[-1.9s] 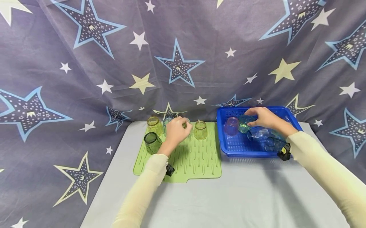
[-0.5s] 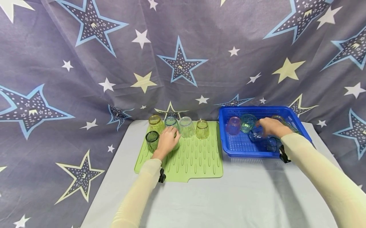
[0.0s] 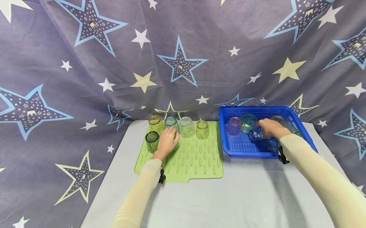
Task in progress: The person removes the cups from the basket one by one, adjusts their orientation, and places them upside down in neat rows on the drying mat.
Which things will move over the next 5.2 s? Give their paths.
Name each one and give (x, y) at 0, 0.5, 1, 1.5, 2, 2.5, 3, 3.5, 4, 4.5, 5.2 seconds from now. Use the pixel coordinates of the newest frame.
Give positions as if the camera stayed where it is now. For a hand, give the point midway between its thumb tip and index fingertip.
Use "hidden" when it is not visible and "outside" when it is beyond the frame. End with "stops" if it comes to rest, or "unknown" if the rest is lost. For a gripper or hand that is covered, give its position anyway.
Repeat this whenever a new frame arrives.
clear blue cup: (257, 134) (257, 134) (254, 137) (251, 140) (250, 140) (250, 140) (251, 140) (250, 141) (250, 132) (251, 125) (246, 122)
right hand: (255, 131) (256, 132) (252, 135) (247, 138) (248, 139) (248, 140) (248, 140) (248, 140) (247, 134) (249, 123) (244, 120)

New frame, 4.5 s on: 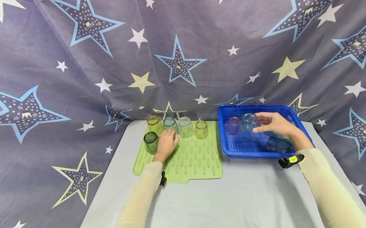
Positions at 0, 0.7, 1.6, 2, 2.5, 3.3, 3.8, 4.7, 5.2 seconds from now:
clear blue cup: (250, 125) (245, 122) (242, 127) (241, 128) (238, 129) (231, 125) (227, 125) (226, 128) (224, 129)
left hand: (172, 134) (172, 135) (172, 135) (172, 135) (173, 135) (208, 117) (229, 112) (227, 113) (224, 113)
right hand: (248, 123) (243, 120) (241, 124) (241, 125) (238, 125) (230, 121) (223, 123) (220, 125) (217, 123)

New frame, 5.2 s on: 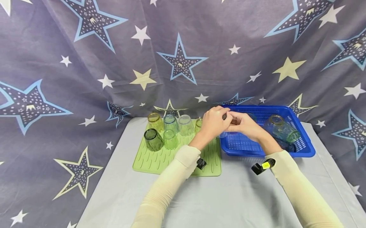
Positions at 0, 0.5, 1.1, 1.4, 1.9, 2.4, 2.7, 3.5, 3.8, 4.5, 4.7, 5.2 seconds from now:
clear blue cup: (224, 127) (221, 128) (207, 129) (198, 134) (189, 138) (186, 140) (186, 141) (187, 141) hidden hidden hidden hidden
translucent pink cup: (232, 125) (232, 125) (232, 125) (232, 125) (232, 125) (232, 124) (232, 124) (232, 126) (233, 128) (233, 133) stops
left hand: (224, 111) (221, 112) (205, 117) (197, 122) (190, 128) (187, 131) stops
right hand: (217, 121) (219, 120) (226, 112) (231, 115) (233, 119) (230, 121) (228, 121) (229, 123) (229, 125) (231, 131) (231, 131) (228, 131)

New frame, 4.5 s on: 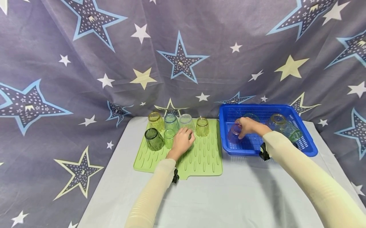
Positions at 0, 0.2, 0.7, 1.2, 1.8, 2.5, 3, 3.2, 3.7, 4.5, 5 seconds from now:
translucent pink cup: (234, 133) (234, 133) (233, 133) (232, 132) (234, 130) (241, 123) (240, 118) (238, 119) (237, 122) (235, 123) (231, 123)
left hand: (188, 133) (188, 133) (188, 133) (188, 133) (188, 133) (188, 133) (189, 133) (189, 132) (189, 132) (203, 123) (224, 114)
right hand: (232, 131) (232, 130) (229, 130) (227, 128) (229, 126) (238, 119) (239, 115) (237, 116) (234, 119) (231, 119) (226, 120)

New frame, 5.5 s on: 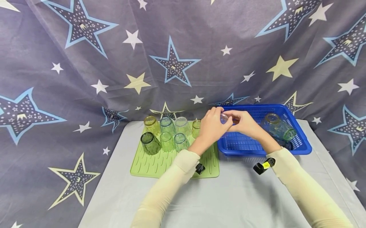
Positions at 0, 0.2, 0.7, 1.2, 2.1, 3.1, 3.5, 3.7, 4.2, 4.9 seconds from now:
translucent pink cup: (224, 123) (223, 123) (222, 121) (219, 123) (203, 132) (200, 147) (200, 149) hidden hidden hidden
left hand: (222, 114) (221, 116) (218, 114) (212, 110) (197, 124) (198, 133) stops
right hand: (218, 121) (217, 121) (215, 119) (214, 115) (228, 110) (238, 115) (235, 119) (234, 119) (235, 121) (235, 123)

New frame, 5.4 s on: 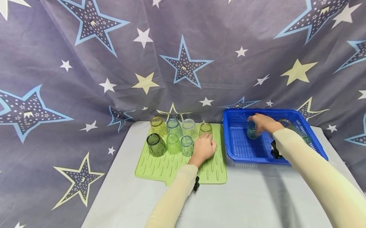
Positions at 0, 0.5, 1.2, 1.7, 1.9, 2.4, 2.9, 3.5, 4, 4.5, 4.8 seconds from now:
tall glass with green base: (253, 130) (254, 129) (256, 111) (262, 98) (260, 97) (253, 104) (246, 113) (242, 117) (237, 121) stops
left hand: (207, 139) (207, 139) (207, 139) (207, 139) (207, 139) (207, 140) (207, 141) (211, 132) (217, 110) (226, 106) (226, 107)
right hand: (247, 127) (247, 127) (255, 107) (268, 97) (266, 96) (258, 103) (251, 110) (247, 112) (240, 116) (235, 117) (233, 117)

